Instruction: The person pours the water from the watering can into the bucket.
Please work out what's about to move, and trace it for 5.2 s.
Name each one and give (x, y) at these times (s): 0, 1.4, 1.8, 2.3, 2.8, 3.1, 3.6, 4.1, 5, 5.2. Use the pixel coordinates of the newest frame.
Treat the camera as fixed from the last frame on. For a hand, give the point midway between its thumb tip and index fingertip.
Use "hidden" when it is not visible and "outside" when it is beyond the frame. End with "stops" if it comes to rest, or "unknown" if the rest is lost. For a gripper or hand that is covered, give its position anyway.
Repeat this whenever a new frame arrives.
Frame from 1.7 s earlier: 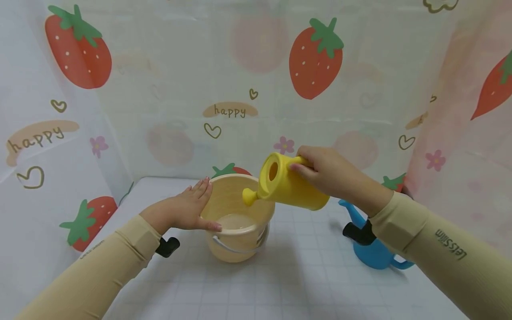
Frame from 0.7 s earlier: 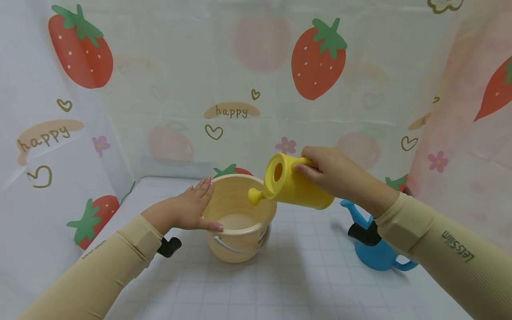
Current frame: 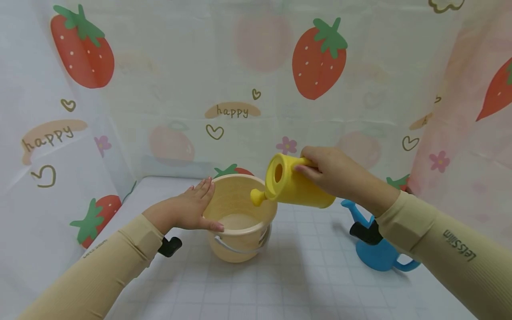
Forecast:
yellow watering can: (301, 186) (292, 185) (291, 186) stops
right hand: (292, 172) (285, 174) (284, 175) (284, 176) stops

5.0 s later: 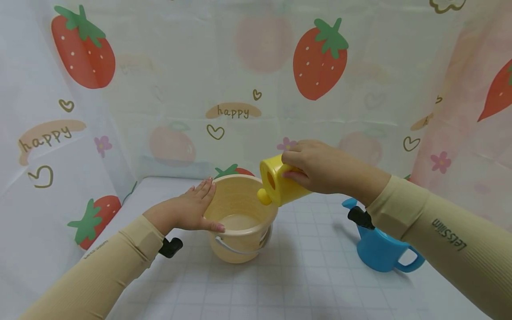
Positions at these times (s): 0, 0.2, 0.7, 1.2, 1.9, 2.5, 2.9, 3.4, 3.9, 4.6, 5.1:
yellow watering can: (289, 186) (289, 186) (287, 186) (286, 186) (284, 187) (299, 183) (303, 183) (306, 185) (309, 191) (312, 197) (320, 197)
right hand: (281, 177) (281, 177) (279, 176) (277, 178) (277, 179) (292, 174) (299, 172) (309, 168) (320, 175) (331, 183) (339, 188)

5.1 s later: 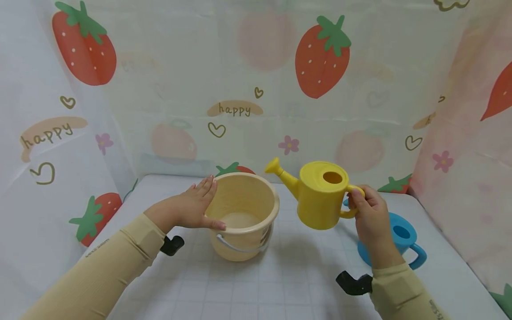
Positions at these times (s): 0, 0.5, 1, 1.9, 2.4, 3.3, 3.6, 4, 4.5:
yellow watering can: (322, 196) (324, 200) (320, 209) (316, 219) stops
right hand: (341, 187) (341, 198) (334, 209) (329, 215) (328, 218) (326, 221) (328, 220) (334, 215) (345, 208)

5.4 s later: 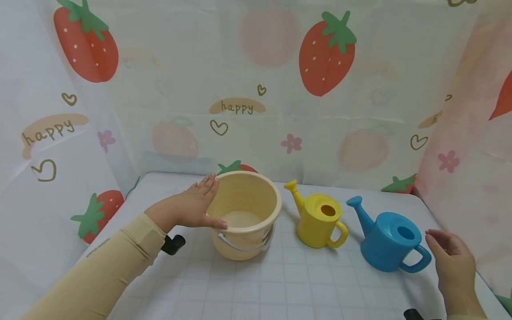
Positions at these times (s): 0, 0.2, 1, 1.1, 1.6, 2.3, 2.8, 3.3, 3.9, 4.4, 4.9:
blue watering can: (392, 242) (392, 242) (392, 243) (392, 243) (389, 242) (397, 235) (403, 225) (406, 211) (382, 190) (358, 186) (335, 183)
right hand: (414, 225) (415, 232) (402, 247) (401, 248) (398, 249) (407, 241) (415, 231) (419, 214) (400, 191) (378, 182) (358, 177)

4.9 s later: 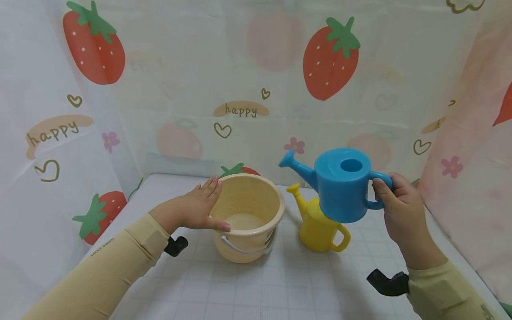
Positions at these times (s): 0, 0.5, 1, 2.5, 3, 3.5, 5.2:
blue watering can: (342, 185) (331, 184) (320, 191) stops
right hand: (362, 181) (352, 178) (336, 181) (326, 179) (325, 177) stops

